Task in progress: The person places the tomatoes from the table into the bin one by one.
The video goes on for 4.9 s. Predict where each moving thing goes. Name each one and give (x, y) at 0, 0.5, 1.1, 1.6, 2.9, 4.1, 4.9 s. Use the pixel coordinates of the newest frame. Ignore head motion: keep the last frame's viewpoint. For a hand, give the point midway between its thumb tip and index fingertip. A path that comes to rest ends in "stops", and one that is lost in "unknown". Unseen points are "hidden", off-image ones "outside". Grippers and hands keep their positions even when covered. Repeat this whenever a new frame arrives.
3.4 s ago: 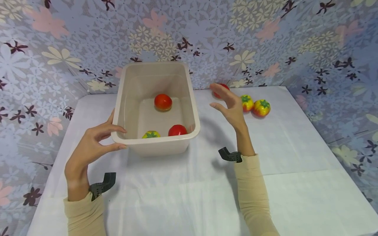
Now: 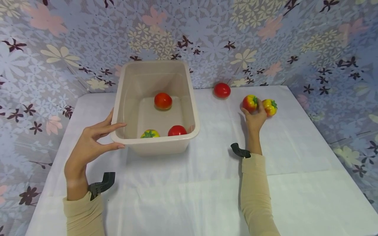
red and yellow tomato with green stem: (250, 104) (249, 103) (247, 103) (244, 99) (225, 85) (207, 84) (189, 92)
right hand: (255, 102) (254, 104) (253, 102) (252, 98) (235, 85) (219, 85) (202, 94)

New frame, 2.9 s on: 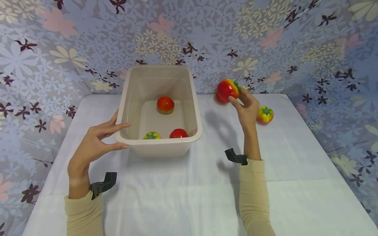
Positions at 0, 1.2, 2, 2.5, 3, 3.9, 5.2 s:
red and yellow tomato with green stem: (228, 90) (211, 89) (194, 96) (188, 99) (185, 102) (155, 123) (155, 123)
right hand: (237, 91) (222, 91) (206, 98) (199, 101) (195, 104) (195, 105) (253, 89)

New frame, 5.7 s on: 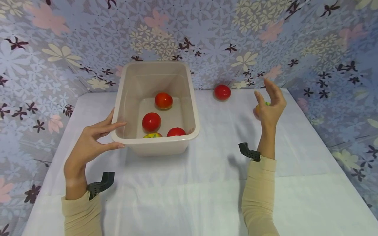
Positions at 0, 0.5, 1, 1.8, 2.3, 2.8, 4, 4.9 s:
red and yellow tomato with green stem: (263, 110) (263, 110) (263, 110) (263, 110) (265, 110) (264, 111) (258, 110) (247, 99)
right hand: (264, 86) (264, 89) (269, 95) (271, 104) (270, 106) (268, 107) (269, 107) (257, 96)

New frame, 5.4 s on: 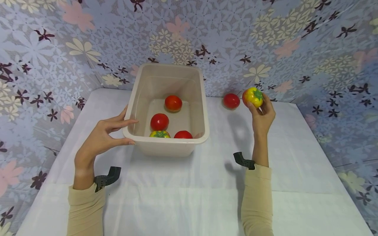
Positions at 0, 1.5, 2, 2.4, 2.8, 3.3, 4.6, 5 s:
red and yellow tomato with green stem: (253, 98) (191, 104) (190, 107) (180, 123) stops
right hand: (259, 97) (200, 106) (198, 108) (202, 107) (202, 108) (207, 105) (231, 100) (241, 101)

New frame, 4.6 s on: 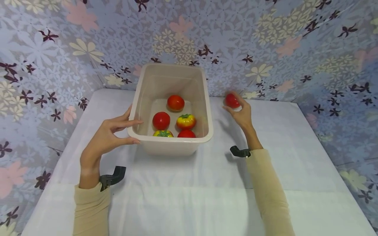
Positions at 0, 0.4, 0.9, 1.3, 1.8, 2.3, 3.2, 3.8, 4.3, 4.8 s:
red tomato: (233, 100) (233, 100) (233, 101) (233, 100) (232, 101) (231, 91) (210, 87) (199, 93) (179, 113) (179, 113)
right hand: (233, 100) (243, 100) (241, 103) (240, 102) (239, 102) (238, 92) (218, 87) (205, 93) (208, 93) (213, 94)

